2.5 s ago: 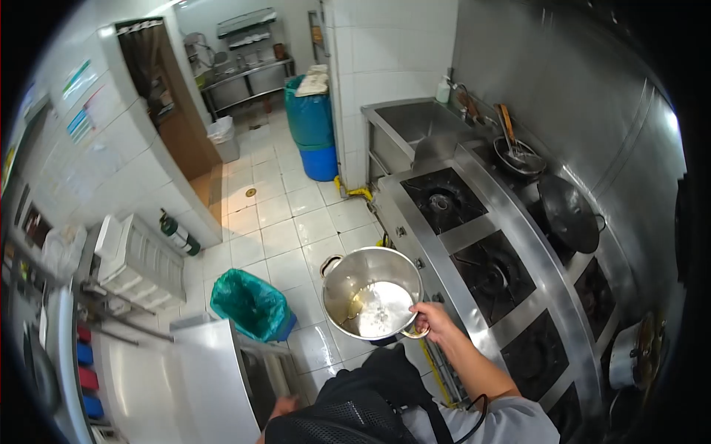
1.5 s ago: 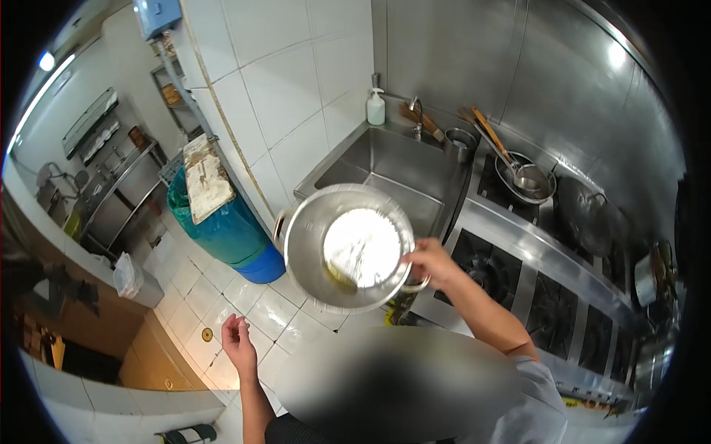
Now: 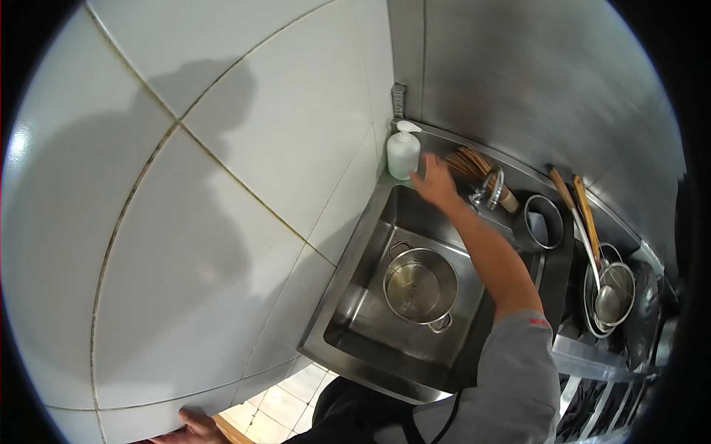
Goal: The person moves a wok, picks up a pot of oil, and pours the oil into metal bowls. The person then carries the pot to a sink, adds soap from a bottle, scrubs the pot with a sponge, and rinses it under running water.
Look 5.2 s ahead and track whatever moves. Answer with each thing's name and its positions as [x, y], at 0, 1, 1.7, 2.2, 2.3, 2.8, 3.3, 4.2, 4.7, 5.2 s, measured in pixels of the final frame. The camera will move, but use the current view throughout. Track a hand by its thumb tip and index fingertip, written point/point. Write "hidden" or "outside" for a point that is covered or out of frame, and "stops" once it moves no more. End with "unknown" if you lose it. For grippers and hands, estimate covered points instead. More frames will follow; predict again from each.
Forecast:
white soap bottle: [402, 155] [408, 336] [442, 354] [460, 293] [469, 271] [502, 196] [504, 187] [504, 222] [448, 326] [432, 332]
white pump dispenser top: [407, 129] [431, 369] [475, 383] [588, 356] [574, 353] [544, 354] [547, 353] [559, 351] [571, 363] [467, 368]
left hand: [175, 409]/[143, 425] [415, 413]/[399, 358] [427, 403]/[451, 353] [465, 338]/[490, 287] [484, 315]/[509, 262] [532, 231]/[561, 202] [535, 216]/[559, 195] [543, 267]/[551, 215] [459, 375]/[467, 332] [438, 384]/[430, 341]
right hand: [411, 170]/[425, 155] [406, 386]/[414, 358] [459, 393]/[476, 367] [578, 352]/[586, 340] [560, 354]/[571, 344] [532, 356]/[544, 347] [533, 356]/[543, 351] [545, 353]/[551, 345] [554, 370]/[565, 347] [465, 385]/[474, 365]

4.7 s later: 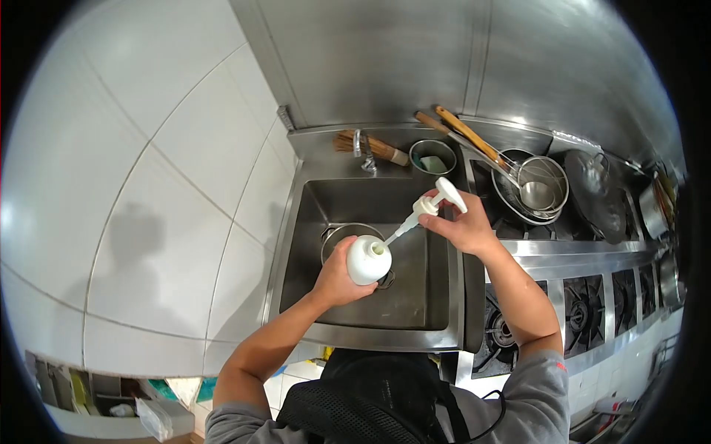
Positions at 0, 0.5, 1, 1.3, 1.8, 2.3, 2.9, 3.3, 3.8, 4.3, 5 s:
white soap bottle: [368, 261] [345, 267] [349, 258] [350, 238] [306, 162] stops
white pump dispenser top: [432, 202] [343, 245] [348, 234] [355, 210] [300, 140] [295, 135] stops
small round metal container: [432, 161] [432, 161] [432, 161] [432, 161] [432, 161] [432, 161] [432, 161] [433, 162] [363, 203] stops
blue-gray sponge: [433, 164] [433, 164] [433, 164] [433, 164] [433, 164] [433, 164] [433, 164] [433, 164] [433, 164] [357, 214] [355, 216]
left hand: [373, 281]/[351, 234] [350, 287]/[319, 245] [349, 276]/[328, 233] [357, 247]/[333, 212] [321, 157]/[293, 148] [306, 187]/[292, 176] [348, 177]/[345, 174] [381, 170]/[373, 185] [352, 215]/[352, 217] [345, 213]/[349, 208] [345, 216]/[349, 203]
right hand: [422, 217]/[425, 198] [358, 268]/[361, 251] [343, 253]/[344, 234] [347, 226]/[354, 213] [424, 166]/[429, 174] [364, 179]/[375, 184] [356, 162]/[362, 172] [433, 172]/[429, 181] [377, 201]/[379, 211] [355, 203]/[347, 191] [352, 202]/[347, 192]

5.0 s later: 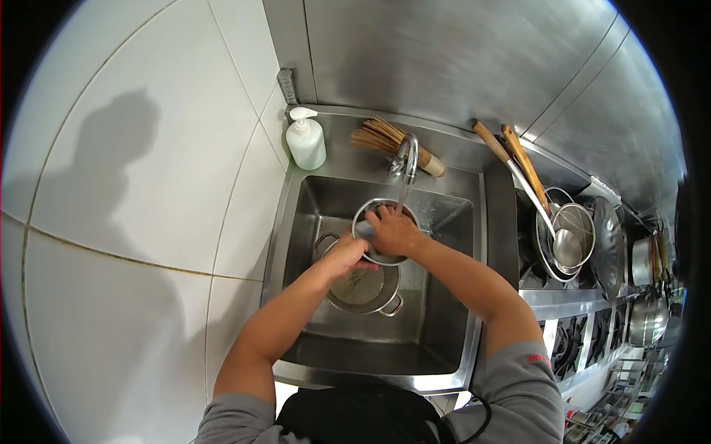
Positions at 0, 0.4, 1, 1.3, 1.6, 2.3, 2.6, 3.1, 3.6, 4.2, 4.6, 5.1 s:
steel two-handled pot: [361, 283] [361, 283] [361, 283] [361, 283] [361, 283] [361, 283] [361, 283] [359, 274] [372, 289] [352, 286] [350, 295] [342, 403]
small round metal container: [386, 231] [386, 237] [395, 240] [395, 240] [396, 250] [423, 255] [444, 227] [472, 182] stops
blue-gray sponge: [366, 230] [366, 229] [376, 232] [378, 238] [382, 246] [444, 286] [461, 261] [474, 215] [482, 182] [470, 162] [451, 192] [361, 318]
left hand: [367, 248]/[369, 225] [365, 250]/[367, 227] [371, 252]/[370, 226] [373, 251]/[371, 226] [378, 260]/[380, 236] [403, 266]/[402, 236] [388, 242]/[370, 225] [328, 260]/[307, 237] [345, 269]/[330, 258] [376, 318]/[365, 303] [390, 344]/[389, 334] [314, 412]/[298, 417]
right hand: [377, 228]/[370, 213] [379, 238]/[379, 228] [387, 243]/[379, 227] [383, 240]/[376, 224] [394, 246]/[388, 234] [444, 266]/[444, 250] [465, 241]/[464, 230] [481, 198]/[489, 200] [471, 182]/[483, 171] [480, 176]/[493, 151] [479, 239]/[493, 199] [375, 363]/[365, 331]

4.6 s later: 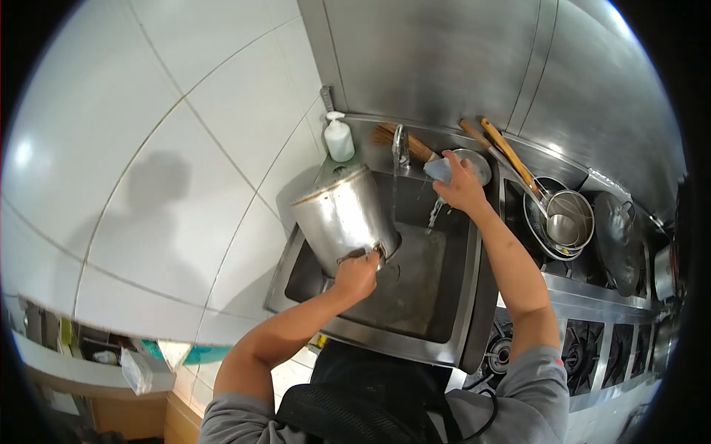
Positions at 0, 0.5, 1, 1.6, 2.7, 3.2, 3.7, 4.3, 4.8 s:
steel two-handled pot: [345, 220] [310, 268] [265, 294] [228, 305] [245, 303] [245, 305] [251, 311] [305, 291] [305, 287]
blue-gray sponge: [439, 170] [350, 259] [287, 290] hidden hidden hidden hidden hidden hidden
left hand: [374, 272]/[373, 260] [289, 265]/[277, 274] [215, 321]/[228, 337] [218, 327]/[229, 336] [228, 331]/[235, 342] [229, 334]/[236, 344] [228, 332]/[237, 345] [305, 315]/[306, 324] [312, 311]/[312, 320]
right hand: [440, 180]/[446, 149] [350, 262]/[348, 239] [299, 287]/[285, 276] [297, 319]/[294, 318] [286, 288]/[286, 286] [297, 307]/[295, 307] [281, 316]/[269, 309] [315, 320]/[309, 309] [309, 316]/[301, 311]

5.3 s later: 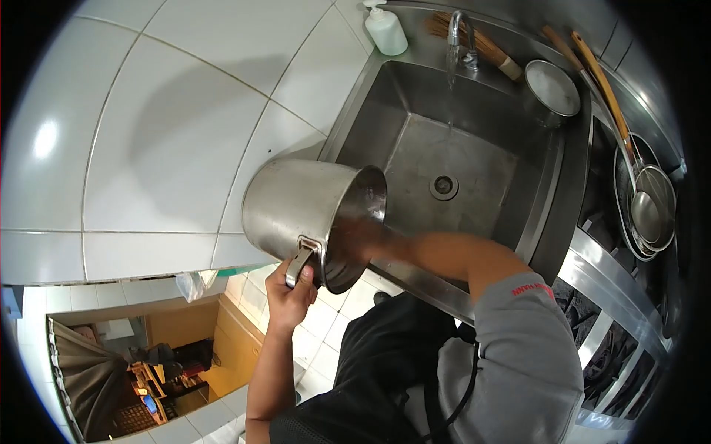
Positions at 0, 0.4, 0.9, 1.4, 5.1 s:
steel two-handled pot: [314, 220] [315, 217] [321, 224] [319, 223] [317, 240]
left hand: [310, 261]/[312, 268] [311, 255]/[312, 266] [309, 234]/[299, 223] [332, 217]/[302, 183] [246, 207]/[234, 187]
right hand: [326, 253]/[319, 237] [327, 264]/[318, 256] [283, 251]/[274, 239] [300, 273]/[288, 264] [290, 293]/[288, 285]

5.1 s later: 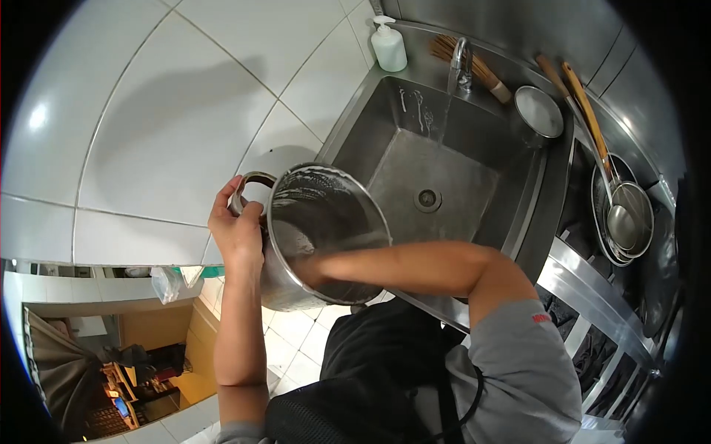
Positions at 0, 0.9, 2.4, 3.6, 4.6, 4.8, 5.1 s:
steel two-handled pot: [322, 235] [287, 261] [327, 233] [426, 165] [434, 164] [435, 166] [437, 173]
blue-gray sponge: hidden [359, 237] [405, 166] [537, 119] stops
left hand: [256, 198]/[243, 178] [244, 269]/[239, 249] [276, 239]/[282, 226] [404, 185]/[397, 188] [400, 153]/[387, 143] [407, 157]/[398, 149] [414, 189]/[403, 204]
right hand: [281, 293]/[278, 286] [350, 249]/[342, 242] [389, 195]/[397, 185] [433, 110]/[435, 111] [430, 143]/[425, 136] [433, 144]/[428, 137] [432, 148]/[429, 144]

